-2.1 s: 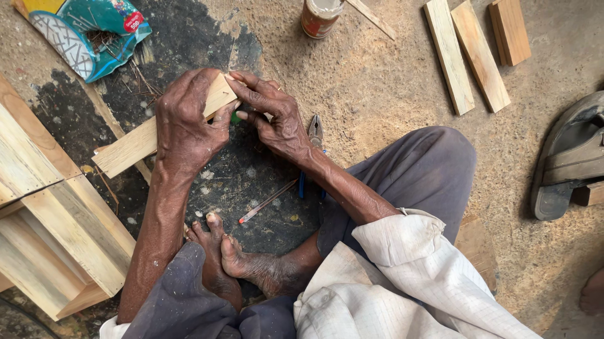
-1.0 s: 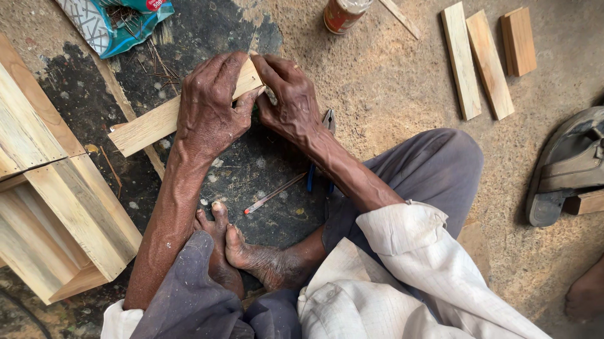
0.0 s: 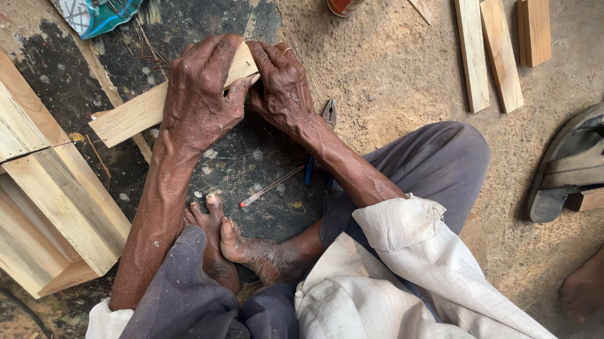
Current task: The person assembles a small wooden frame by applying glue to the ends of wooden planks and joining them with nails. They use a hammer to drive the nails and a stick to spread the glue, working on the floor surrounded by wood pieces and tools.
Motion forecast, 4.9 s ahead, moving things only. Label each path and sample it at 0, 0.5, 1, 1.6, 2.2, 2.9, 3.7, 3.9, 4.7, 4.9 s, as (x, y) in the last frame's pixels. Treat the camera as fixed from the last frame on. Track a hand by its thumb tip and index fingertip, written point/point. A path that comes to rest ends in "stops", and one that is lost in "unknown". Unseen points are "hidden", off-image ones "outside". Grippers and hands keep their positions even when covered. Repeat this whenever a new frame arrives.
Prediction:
hammer with wooden handle: hidden hidden hidden hidden hidden hidden (299, 141) (303, 141) (276, 90) (290, 96)
left hand: (246, 76)/(237, 39) (245, 76)/(238, 38) (242, 79)/(239, 42) (245, 82)/(240, 43) (245, 81)/(236, 47) (249, 77)/(238, 42) (248, 72)/(236, 40) (245, 72)/(232, 38) (250, 66)/(237, 51) (238, 74)/(231, 45)
right hand: (252, 80)/(248, 40) (253, 80)/(249, 39) (256, 81)/(250, 43) (248, 84)/(250, 44) (246, 88)/(250, 45) (256, 75)/(254, 39) (309, 162)/(302, 115) (310, 153)/(321, 100) (309, 109)/(307, 73) (305, 112)/(310, 76)

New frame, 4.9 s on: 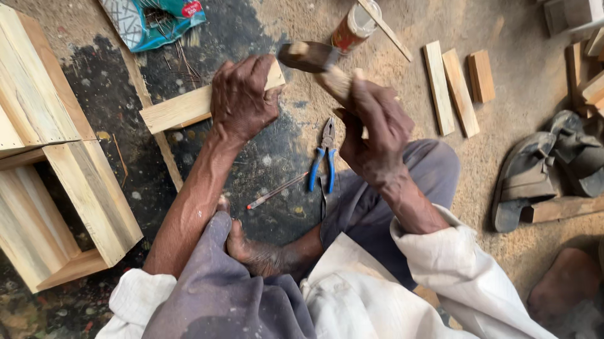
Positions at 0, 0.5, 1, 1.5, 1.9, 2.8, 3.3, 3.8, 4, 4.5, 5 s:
small rectangular wooden frame: (210, 102) (210, 100) (211, 103) (209, 105) (211, 100) (208, 103) (209, 102) (208, 102) (207, 102) (215, 95) (212, 87)
hammer with wooden handle: (335, 83) (324, 84) (314, 84) (314, 85) (327, 84) (312, 86) (312, 88) (313, 89) (314, 86) (305, 162) (287, 167)
left hand: (271, 83)/(270, 61) (273, 82)/(270, 61) (272, 82)/(271, 59) (273, 83)/(270, 60) (276, 79)/(271, 57) (273, 79)/(270, 59) (274, 79)/(270, 61) (267, 84)/(271, 61) (271, 82)/(271, 58) (256, 110)/(243, 91) (175, 101)/(185, 94)
right hand: (335, 103)/(346, 73) (334, 106)/(339, 77) (329, 108)/(330, 78) (334, 114)/(332, 82) (337, 109)/(342, 81) (333, 108)/(335, 83) (330, 114)/(332, 81) (331, 113)/(328, 85) (334, 115)/(330, 88) (309, 179)/(319, 136) (300, 177)/(292, 148)

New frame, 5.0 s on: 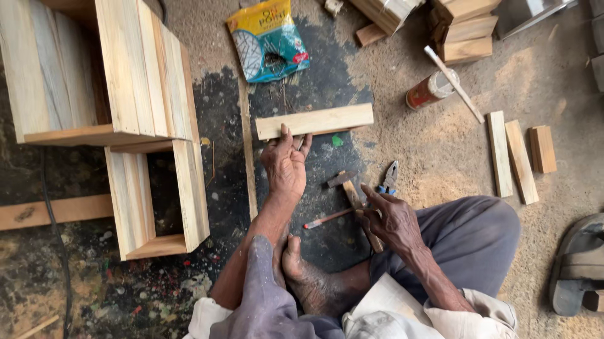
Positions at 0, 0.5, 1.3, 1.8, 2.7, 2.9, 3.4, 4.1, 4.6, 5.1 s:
small rectangular wooden frame: (314, 123) (331, 136) (310, 150) (313, 151) (309, 154) (311, 155) (312, 155) (304, 149) stops
hammer with wooden handle: (355, 201) (368, 220) (368, 220) (368, 220) (368, 220) (368, 220) (368, 220) (368, 220) (365, 215) (411, 171)
left hand: (284, 129)/(289, 125) (330, 130)/(331, 123) (353, 166)/(362, 142) (352, 167)/(362, 144) (349, 169)/(359, 146) (351, 167)/(358, 147) (353, 167)/(360, 146) (353, 163)/(359, 141) (354, 165)/(359, 142) (364, 160)/(358, 141)
right hand: (366, 212)/(364, 184) (377, 173)/(394, 136) (338, 159)/(345, 155) (346, 162)/(345, 155) (350, 172)/(347, 147) (350, 172)/(350, 147) (356, 169)/(357, 146) (367, 170)/(371, 157) (360, 226)/(362, 199) (417, 192)/(422, 168)

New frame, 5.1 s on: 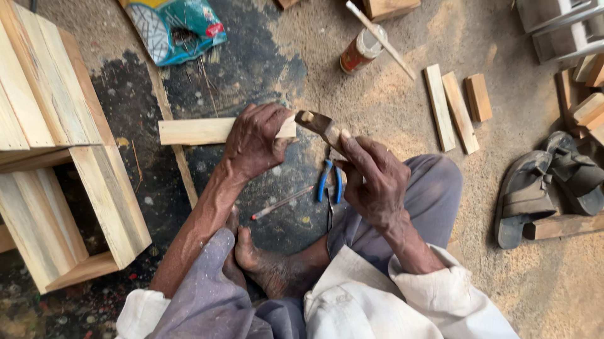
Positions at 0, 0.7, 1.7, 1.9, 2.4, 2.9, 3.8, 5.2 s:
small rectangular wooden frame: (226, 131) (225, 132) (227, 132) (227, 133) (228, 131) (229, 130) (228, 131) (231, 149)
hammer with wooden handle: (334, 138) (321, 132) (325, 133) (323, 134) (328, 132) (332, 132) (325, 134) (352, 149)
left hand: (296, 133)/(288, 113) (285, 132)/(287, 114) (290, 136)/(288, 113) (291, 135)/(287, 116) (293, 136)/(289, 111) (291, 135)/(289, 97) (291, 136)/(288, 90) (175, 166)/(171, 141)
right hand: (348, 158)/(345, 133) (336, 159)/(333, 133) (340, 156)/(337, 132) (336, 158)/(330, 134) (345, 159)/(340, 132) (351, 158)/(342, 132) (335, 158)/(332, 133) (296, 148)/(295, 128)

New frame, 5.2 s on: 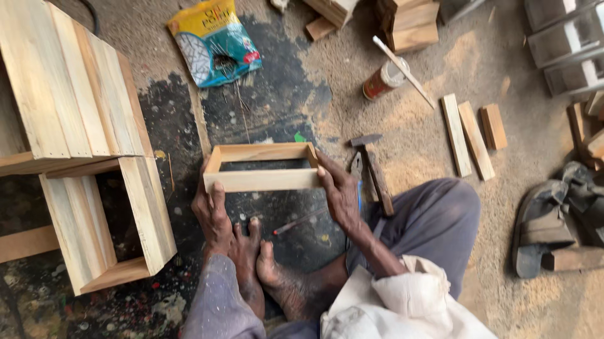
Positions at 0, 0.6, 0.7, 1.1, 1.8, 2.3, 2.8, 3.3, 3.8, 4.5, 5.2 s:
small rectangular wooden frame: (262, 167) (265, 168) (274, 162) (265, 150) (276, 133) (276, 127) (277, 126) (279, 126) (268, 126) (270, 146) (270, 146)
hammer with wooden handle: (375, 172) (375, 172) (375, 172) (375, 172) (374, 166) (384, 139) (374, 109) (359, 107) (377, 176) (361, 164) (345, 102)
left hand: (214, 180)/(209, 157) (224, 186)/(226, 173) (234, 195)/(224, 172) (243, 179)/(216, 160) (269, 136)/(275, 117) (276, 130)/(273, 123) (277, 122)/(275, 118) (275, 124)/(276, 119) (277, 125)/(269, 113) (294, 146)/(274, 121) (292, 148)/(275, 118)
right hand: (322, 169)/(321, 150) (325, 167)/(321, 153) (328, 164)/(328, 144) (344, 157)/(350, 133) (370, 175)/(380, 158) (370, 153)/(390, 124) (361, 131)/(372, 101) (349, 125)/(354, 89) (367, 184)/(382, 156) (352, 174)/(364, 147) (331, 123)/(340, 98)

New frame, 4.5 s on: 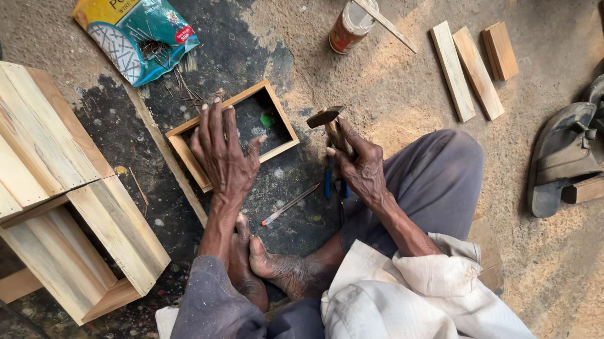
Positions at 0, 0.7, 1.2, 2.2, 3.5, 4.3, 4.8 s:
small rectangular wooden frame: (233, 136) (232, 135) (233, 135) (248, 134) (245, 139) (253, 150) (252, 148)
hammer with wooden handle: (337, 138) (296, 74) (288, 91) (218, 138) (364, 151) stops
left hand: (258, 131)/(229, 106) (258, 133)/(228, 104) (257, 136)/(226, 105) (277, 145)/(252, 120) (194, 143)/(179, 133) (216, 196)/(194, 180) (210, 192)/(189, 178)
right hand: (330, 150)/(338, 116) (290, 99)/(289, 69) (293, 110)/(279, 77) (211, 140)/(173, 119) (315, 156)/(314, 135) (308, 142)/(307, 127) (305, 133)/(305, 123)

